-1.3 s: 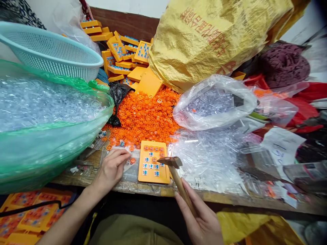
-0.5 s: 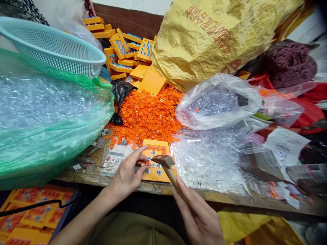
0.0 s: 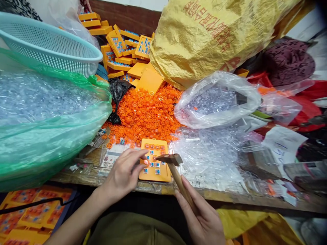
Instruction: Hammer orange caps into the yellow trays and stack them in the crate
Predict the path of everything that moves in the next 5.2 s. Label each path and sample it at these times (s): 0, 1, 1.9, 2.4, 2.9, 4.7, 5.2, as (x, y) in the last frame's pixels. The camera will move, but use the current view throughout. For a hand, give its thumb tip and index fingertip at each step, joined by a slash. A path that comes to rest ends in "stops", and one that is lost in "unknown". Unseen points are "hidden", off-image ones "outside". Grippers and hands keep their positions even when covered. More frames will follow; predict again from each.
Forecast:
wooden-handled hammer: (177, 177) (178, 180) (183, 181) (183, 182) (179, 182) hidden hidden
left hand: (142, 163)/(148, 152) (145, 158)/(146, 146) (128, 153)/(133, 147) (119, 170)/(120, 163) (125, 156)/(127, 156) unknown
right hand: (180, 196)/(180, 177) (183, 198)/(181, 178) (185, 198)/(185, 180) (184, 199)/(185, 181) (181, 200)/(181, 182) unknown

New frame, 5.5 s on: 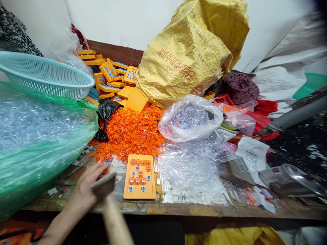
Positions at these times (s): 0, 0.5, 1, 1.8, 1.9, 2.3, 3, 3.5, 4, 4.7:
wooden-handled hammer: hidden (151, 196) (144, 196) (164, 152) (160, 146) (165, 142) (156, 140) stops
yellow plastic tray: (140, 177) (140, 177) (140, 177) (140, 177) (141, 177) (146, 177) (132, 174) (138, 174) (138, 174) (136, 177)
small orange cap: (108, 165) (130, 181) (131, 180) (132, 188) (132, 189) (141, 189) (121, 188) (129, 192) (132, 194) hidden
clear plastic cover: hidden hidden hidden hidden hidden hidden hidden (151, 165) (151, 170) (151, 177)
left hand: (109, 173)/(113, 165) (130, 191)/(130, 171) (131, 188)/(126, 170) (132, 170)/(126, 160) (132, 168)/(128, 159) (144, 161)/(144, 158) (127, 164)/(129, 161) (131, 166)/(132, 156) (134, 165)/(131, 156) (145, 182)/(133, 175)

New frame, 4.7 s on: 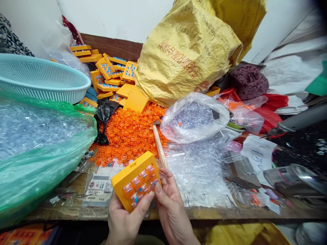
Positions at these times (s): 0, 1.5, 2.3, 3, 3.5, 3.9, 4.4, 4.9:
yellow plastic tray: (138, 184) (143, 194) (135, 193) (139, 192) (144, 197) (143, 199) (144, 199) (140, 195)
small orange cap: hidden (131, 217) (123, 215) (127, 214) (132, 219) (130, 225) (132, 227) (128, 217)
clear plastic cover: (153, 185) (153, 195) (144, 194) (148, 193) hidden hidden hidden (150, 196)
long clear plastic cover: hidden hidden (171, 146) (180, 159) (140, 186) (140, 188) (143, 191) (136, 184)
left hand: (147, 191)/(135, 181) (133, 180)/(138, 173) (129, 185)/(128, 174) (128, 180)/(134, 174) (132, 178)/(141, 174) (136, 183)/(138, 171) (141, 186)/(138, 175) (137, 179)/(136, 172)
right hand: (157, 184)/(160, 172) (182, 125)/(184, 121) (175, 147)/(173, 147) (181, 164)/(181, 159) (150, 190)/(148, 189) (147, 192)/(141, 183) (145, 187)/(154, 163) (173, 122)/(175, 119)

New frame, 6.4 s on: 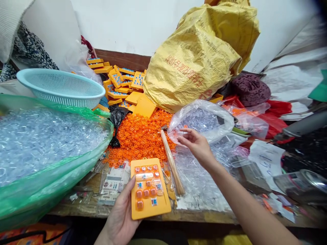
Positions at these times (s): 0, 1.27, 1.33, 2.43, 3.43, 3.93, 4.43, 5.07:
yellow plastic tray: (149, 188) (165, 209) (167, 212) (152, 187) (150, 186) (143, 187) (139, 206) (142, 201)
small orange cap: (139, 205) (150, 234) (151, 238) hidden hidden hidden hidden hidden
clear plastic cover: (159, 188) (181, 217) (181, 218) (163, 190) (162, 190) (155, 189) (154, 193) (153, 198)
long clear plastic cover: (145, 176) (160, 192) (161, 195) (147, 178) (146, 181) (139, 180) (139, 182) (138, 185)
long clear plastic cover: (178, 134) hidden hidden (173, 189) (159, 203) hidden hidden (147, 215)
left hand: (136, 177)/(144, 173) (147, 196)/(163, 193) (146, 198)/(162, 193) (158, 213)/(146, 171) (161, 201)/(145, 180) (155, 199)/(139, 178) (147, 219)/(140, 184) (127, 187)/(137, 179)

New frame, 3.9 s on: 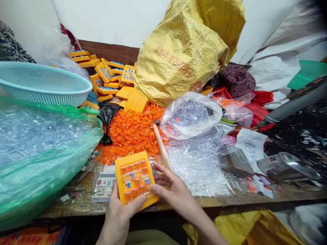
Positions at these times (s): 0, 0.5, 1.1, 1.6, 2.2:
yellow plastic tray: (136, 181) (130, 202) (134, 196) (141, 188) (143, 188)
clear plastic cover: (148, 182) (147, 186) (146, 191) hidden hidden
long clear plastic cover: (132, 175) (132, 177) (131, 180) (140, 178) (143, 182)
long clear plastic cover: hidden hidden (142, 207) (148, 204) hidden
left hand: (148, 191)/(133, 173) (139, 212)/(133, 178) (121, 183)/(131, 174) unknown
right hand: (152, 183)/(152, 164) (64, 144)/(68, 138) (61, 133)/(59, 127) (153, 179)/(150, 171) (141, 190)/(158, 165)

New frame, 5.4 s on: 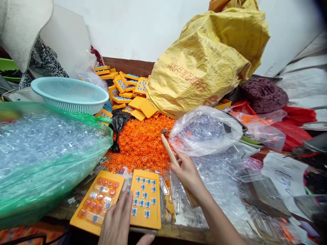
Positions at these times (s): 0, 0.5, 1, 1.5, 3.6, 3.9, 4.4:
wooden-handled hammer: (176, 163) (176, 185) (164, 188) (181, 183) (173, 194) (200, 183) (167, 191)
right hand: (172, 165)/(169, 150) (170, 202)/(171, 198) (166, 204)/(166, 197) (175, 205)/(179, 196) (182, 212)/(182, 192) (197, 203)/(200, 183) (173, 214)/(170, 191)

